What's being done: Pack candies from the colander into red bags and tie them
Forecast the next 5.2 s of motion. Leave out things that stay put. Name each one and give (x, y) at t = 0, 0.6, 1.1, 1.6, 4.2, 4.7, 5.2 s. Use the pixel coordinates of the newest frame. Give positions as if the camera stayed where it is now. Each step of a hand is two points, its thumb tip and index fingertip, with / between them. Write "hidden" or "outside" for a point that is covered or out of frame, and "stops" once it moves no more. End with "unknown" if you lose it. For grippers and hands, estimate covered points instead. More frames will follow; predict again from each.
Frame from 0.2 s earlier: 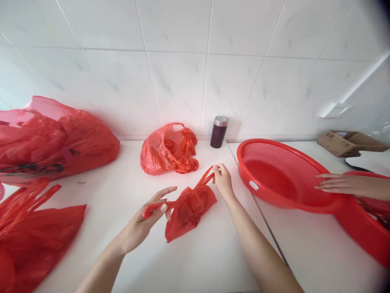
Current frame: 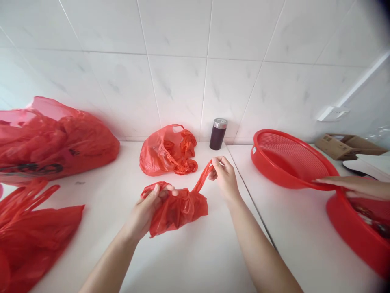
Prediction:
small knotted red plastic bag of candies: (178, 210) (158, 220) (163, 226) (144, 250) (82, 243) (59, 255) (33, 266)
left hand: (159, 186)/(171, 192) (146, 208)/(139, 193) (161, 205)/(158, 206) (144, 210)/(144, 207) (59, 188)/(48, 197) (33, 250)/(32, 254) (34, 251)/(6, 245)
right hand: (214, 158)/(214, 165) (187, 177)/(188, 182) (197, 179)/(197, 183) (158, 214)/(153, 212) (145, 194)/(143, 189) (129, 223)/(131, 216) (129, 228)/(129, 220)

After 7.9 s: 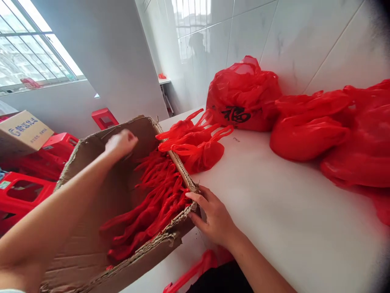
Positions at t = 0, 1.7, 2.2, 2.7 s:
small knotted red plastic bag of candies: (201, 154) (143, 175) (145, 187) (150, 186)
left hand: (141, 126)/(136, 125) (133, 179)/(131, 179) (142, 200)/(141, 196) (143, 164)/(143, 161)

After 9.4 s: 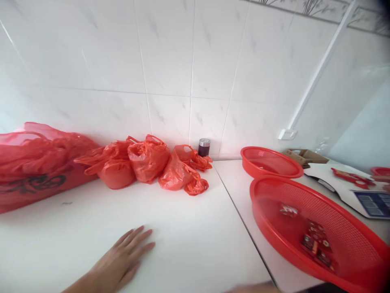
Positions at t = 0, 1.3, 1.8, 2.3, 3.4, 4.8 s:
thin red plastic bag with handles: (196, 186) hidden (175, 225) (173, 216) (174, 240) (184, 241)
crumpled empty red plastic bag: (201, 162) (194, 156) (207, 167) stops
right hand: (216, 262)/(211, 252) (200, 166)/(198, 161) (211, 186)/(213, 176) (214, 205)/(212, 205) (208, 227)/(213, 208) (215, 202)/(217, 197)

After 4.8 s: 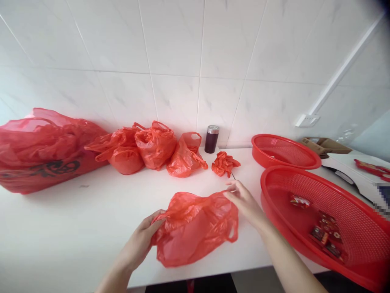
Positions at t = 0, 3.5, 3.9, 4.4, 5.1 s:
thin red plastic bag with handles: (195, 228) (193, 235) (178, 223) (185, 222) hidden
bunch of wrapped candies: (324, 229) (194, 228) (183, 234) hidden hidden
left hand: (167, 216)/(170, 219) (155, 236)/(155, 232) (133, 212)/(129, 194) (133, 187)/(130, 190) (169, 160)/(163, 178)

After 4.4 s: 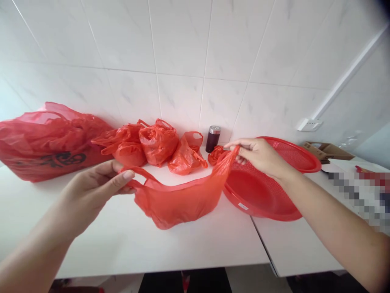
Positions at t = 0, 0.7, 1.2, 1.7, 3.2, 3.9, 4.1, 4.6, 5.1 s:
thin red plastic bag with handles: (182, 199) (156, 214) (159, 205) (165, 207) (53, 204) (35, 216) stops
crumpled empty red plastic bag: (216, 155) (216, 155) (216, 155) (216, 155) (227, 153) (199, 190) (192, 198) (165, 205) (176, 218)
crumpled empty red plastic bag: hidden hidden hidden hidden hidden (213, 212) (215, 228) (226, 251) (219, 152)
left hand: (136, 176)/(133, 179) (170, 154)/(163, 170) (166, 186)/(170, 188) (148, 190)/(158, 187) (40, 194)/(43, 197) (193, 185)/(195, 194) (176, 195)/(179, 203) (143, 210)/(146, 205) (163, 229)/(170, 221)
right hand: (230, 152)/(223, 152) (168, 160)/(168, 153) (173, 165)/(164, 158) (182, 178)/(183, 189) (218, 156)/(219, 156) (224, 173)/(222, 172) (217, 181)/(222, 169) (211, 254)/(203, 222) (207, 167)/(214, 147)

